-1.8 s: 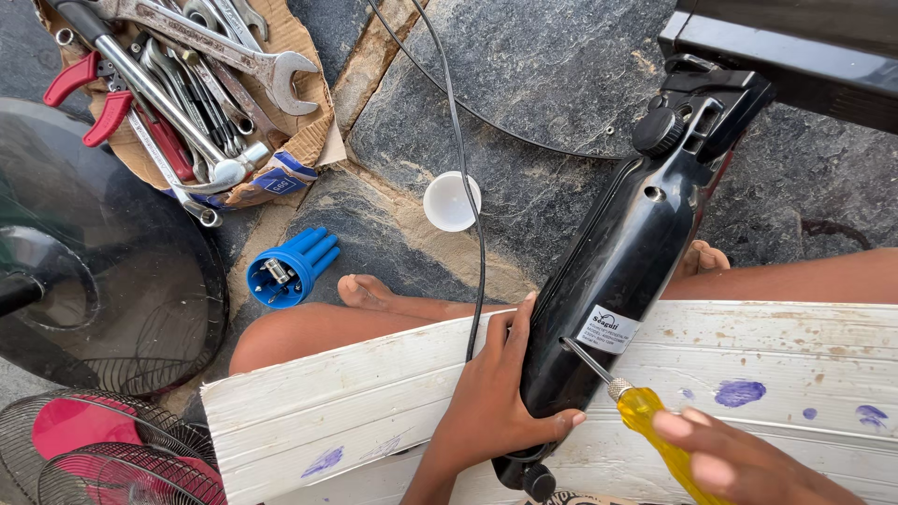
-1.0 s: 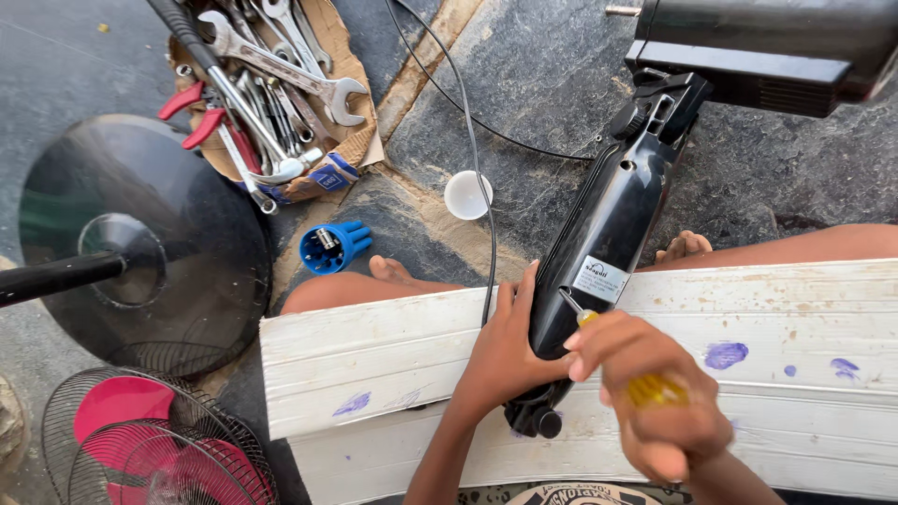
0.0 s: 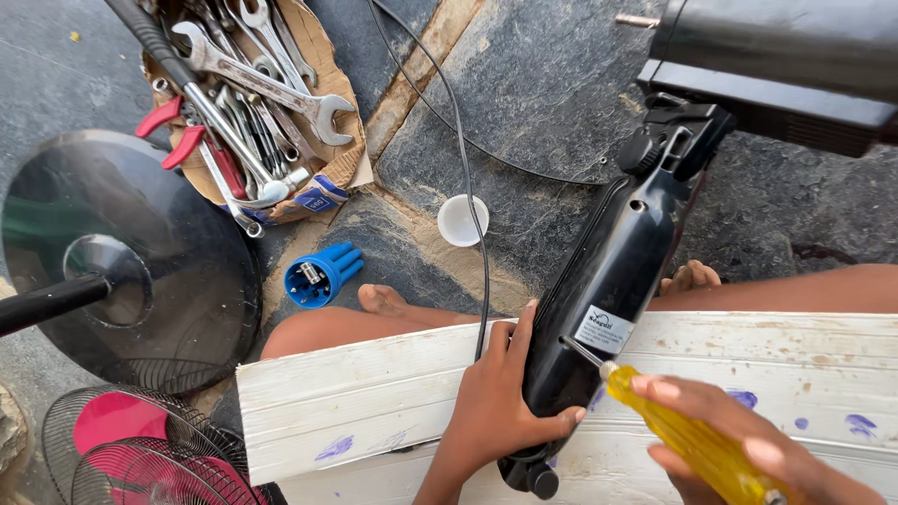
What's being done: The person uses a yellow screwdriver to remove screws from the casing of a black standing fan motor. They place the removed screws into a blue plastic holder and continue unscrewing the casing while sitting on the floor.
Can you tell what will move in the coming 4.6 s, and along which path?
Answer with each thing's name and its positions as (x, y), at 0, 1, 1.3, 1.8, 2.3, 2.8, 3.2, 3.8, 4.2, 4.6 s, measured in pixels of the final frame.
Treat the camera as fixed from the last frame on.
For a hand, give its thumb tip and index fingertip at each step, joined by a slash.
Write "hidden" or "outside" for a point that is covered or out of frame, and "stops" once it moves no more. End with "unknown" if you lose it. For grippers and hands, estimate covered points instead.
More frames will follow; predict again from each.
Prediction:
yellow screwdriver: (673, 428) (668, 443) (654, 438) (696, 420) (644, 403) hidden hidden hidden hidden (629, 397)
black fan motor with neck casing: (634, 217) (643, 222) (645, 224) (638, 210) (651, 194) stops
metal screwdriver bit: (582, 352) (592, 374) (586, 365) (597, 379) hidden hidden hidden hidden hidden hidden
left hand: (582, 418)/(524, 299) (579, 420)/(523, 301) (583, 419)/(522, 303) (607, 413)/(531, 317) (607, 434)/(610, 338) (816, 470)/(733, 403) (796, 441)/(693, 388) (765, 383)/(665, 375) (740, 481)/(695, 393) (623, 402)/(620, 351)
right hand: (653, 458)/(670, 405) (764, 474)/(746, 435) (688, 502)/(697, 440) (695, 397)/(716, 406) (737, 426)/(702, 385) (691, 334)/(671, 335) (650, 287)/(646, 317) (668, 297)/(653, 308) (696, 364)/(660, 342) (677, 420)/(645, 388)

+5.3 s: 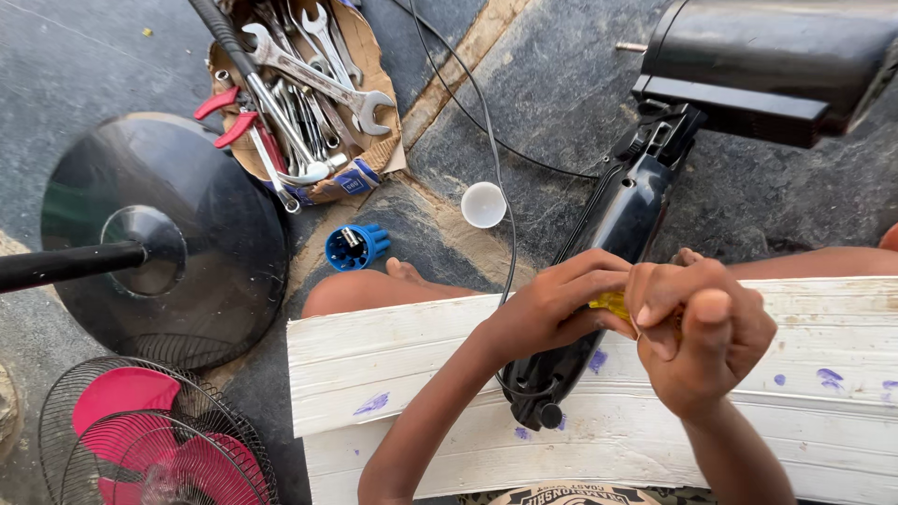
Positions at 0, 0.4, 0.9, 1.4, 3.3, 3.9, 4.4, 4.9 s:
yellow screwdriver: (617, 304) (600, 283) (614, 290) (629, 297) outside (857, 375) (781, 381) (769, 393)
black fan motor with neck casing: (634, 194) (636, 181) (644, 178) (644, 179) (726, 231) stops
metal screwdriver bit: hidden hidden hidden hidden (764, 431) (756, 495) outside outside
left hand: (623, 332)/(636, 283) (614, 322)/(623, 276) (610, 331)/(634, 288) (618, 339)/(638, 290) outside outside outside outside
right hand: (722, 313)/(655, 319) (676, 285)/(656, 337) (674, 308)/(660, 359) (710, 323)/(691, 378) outside outside (865, 268)/(866, 332) (862, 283)/(851, 341)

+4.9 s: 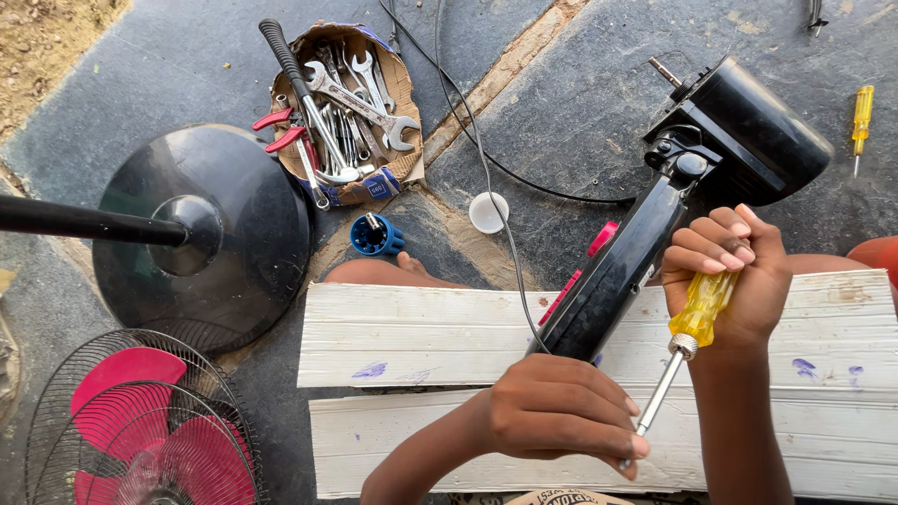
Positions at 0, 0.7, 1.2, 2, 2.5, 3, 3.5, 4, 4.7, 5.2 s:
yellow screwdriver: (703, 304) (582, 354) (593, 348) (599, 352) (597, 338) (551, 337) (550, 336) (585, 330) (581, 372) (566, 373)
metal screwdriver bit: (655, 400) (530, 281) (542, 272) (544, 279) (558, 258) (503, 256) (511, 266) (554, 234) (539, 292) (518, 328)
left hand: (630, 468)/(642, 440) (492, 239)/(522, 243) (506, 240)/(538, 237) (507, 246)/(533, 253) (531, 240)/(556, 229) (477, 239)/(501, 251) (487, 245)/(513, 254) (573, 302)/(567, 292) (540, 347)/(588, 335) (461, 292)/(492, 283)
right hand: (752, 204)/(751, 243) (570, 376)/(574, 338) (581, 365)/(591, 333) (588, 363)/(597, 332) (590, 352)/(589, 329) (542, 349)/(552, 326) (538, 346)/(553, 323) (570, 334)/(597, 311) (570, 382)/(594, 352) (552, 383)/(572, 355)

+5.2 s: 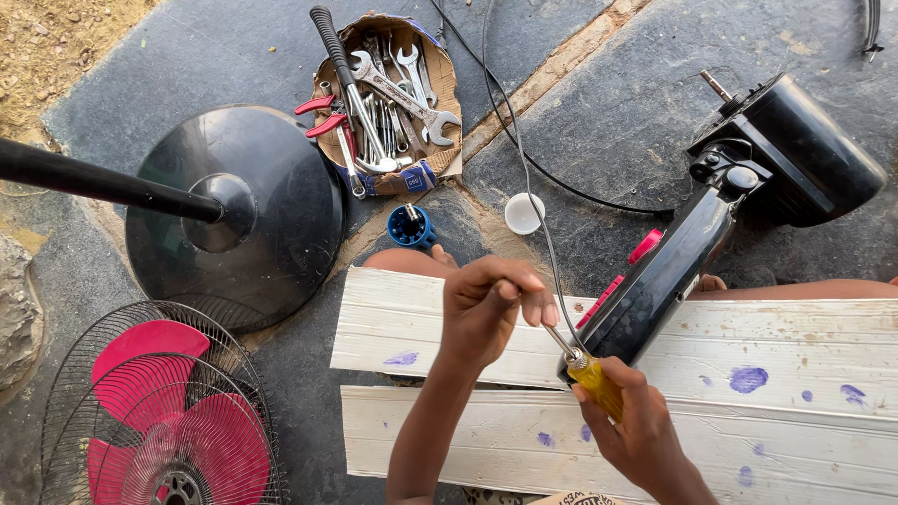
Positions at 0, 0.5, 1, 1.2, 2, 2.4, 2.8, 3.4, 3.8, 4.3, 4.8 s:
yellow screwdriver: (595, 383) (601, 382) (586, 390) (590, 386) (584, 391) (570, 388) (588, 381) (620, 384) (612, 389) (609, 397) (608, 364)
metal screwdriver bit: (554, 334) (553, 319) (541, 341) (539, 325) (528, 328) (520, 315) (537, 310) (579, 302) (572, 310) (574, 317) (566, 285)
left hand: (507, 292)/(538, 285) (527, 307)/(554, 299) (502, 312)/(525, 308) (514, 314)/(537, 310) (494, 308)/(520, 304) (487, 289)/(511, 287) (527, 300)/(551, 297) (590, 352)/(614, 344) (595, 361)/(612, 356) (586, 365)/(607, 375) (596, 337)/(612, 339)
right hand: (579, 392)/(603, 365) (582, 390)/(609, 366) (567, 396)/(594, 374) (571, 393)/(599, 371) (566, 400)/(592, 376) (556, 398)/(579, 374) (571, 389)/(600, 369) (597, 387)/(633, 369) (587, 394)/(624, 373) (595, 408)/(608, 360) (592, 375)/(624, 346)

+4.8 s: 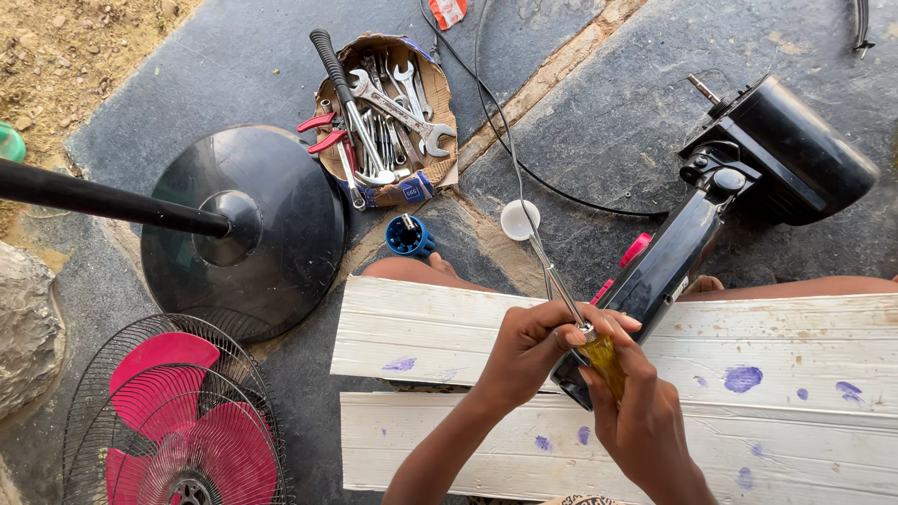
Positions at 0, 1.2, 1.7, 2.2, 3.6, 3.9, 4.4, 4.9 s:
yellow screwdriver: (602, 361) (602, 358) (592, 366) (598, 422) (554, 343) (555, 349) (554, 369) (526, 353)
metal screwdriver bit: (558, 283) (542, 283) (568, 278) (678, 342) (598, 268) (602, 282) (616, 304) (540, 257)
left hand: (585, 332)/(603, 334) (597, 322)/(563, 347) (596, 364)/(604, 350) (577, 390)/(605, 448) (551, 352)/(557, 360) (548, 359)/(551, 362) (546, 380)/(545, 376) (513, 364)/(538, 383)
right hand: (589, 373)/(619, 343) (589, 375)/(612, 349) (629, 368)/(612, 328) (648, 392)/(603, 396) (669, 323)/(625, 288) (592, 337)/(585, 287) (594, 332)/(575, 323) (539, 275)/(521, 286)

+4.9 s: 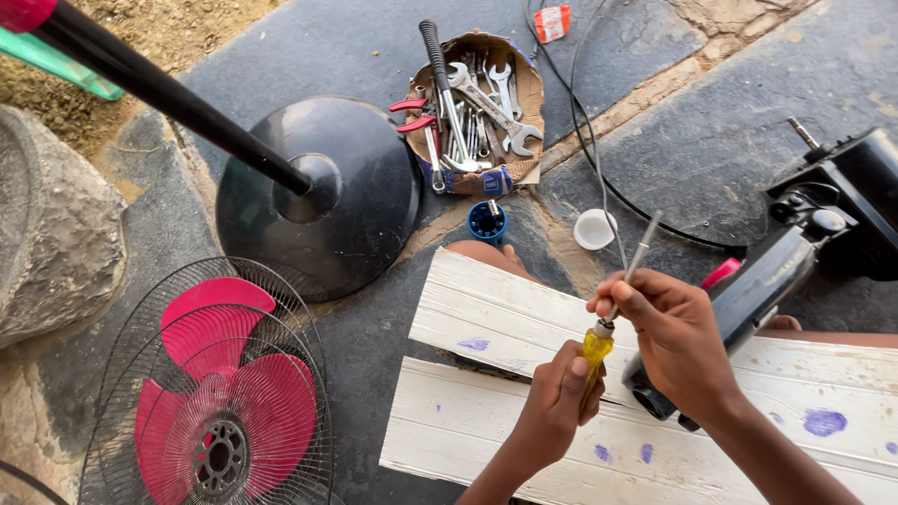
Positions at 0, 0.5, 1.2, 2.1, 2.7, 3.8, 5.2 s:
yellow screwdriver: (593, 356) (500, 350) (504, 362) (504, 363) (501, 363) (548, 403) (636, 397)
metal screwdriver bit: (634, 262) (507, 191) (480, 207) (484, 211) hidden hidden hidden
metal screwdriver bit: hidden hidden hidden hidden hidden (630, 367) (745, 392)
left hand: (583, 364)/(598, 388) (492, 352)/(516, 365) (497, 362)/(521, 365) (494, 363)/(520, 367) (491, 362)/(518, 365) (584, 381)/(555, 378) (646, 395)/(648, 380)
right hand: (630, 280)/(607, 289) (507, 204)/(510, 200) (484, 212)/(483, 209) (481, 217)/(477, 214) (484, 223)/(480, 217) (663, 385)/(661, 361) (744, 405)/(747, 377)

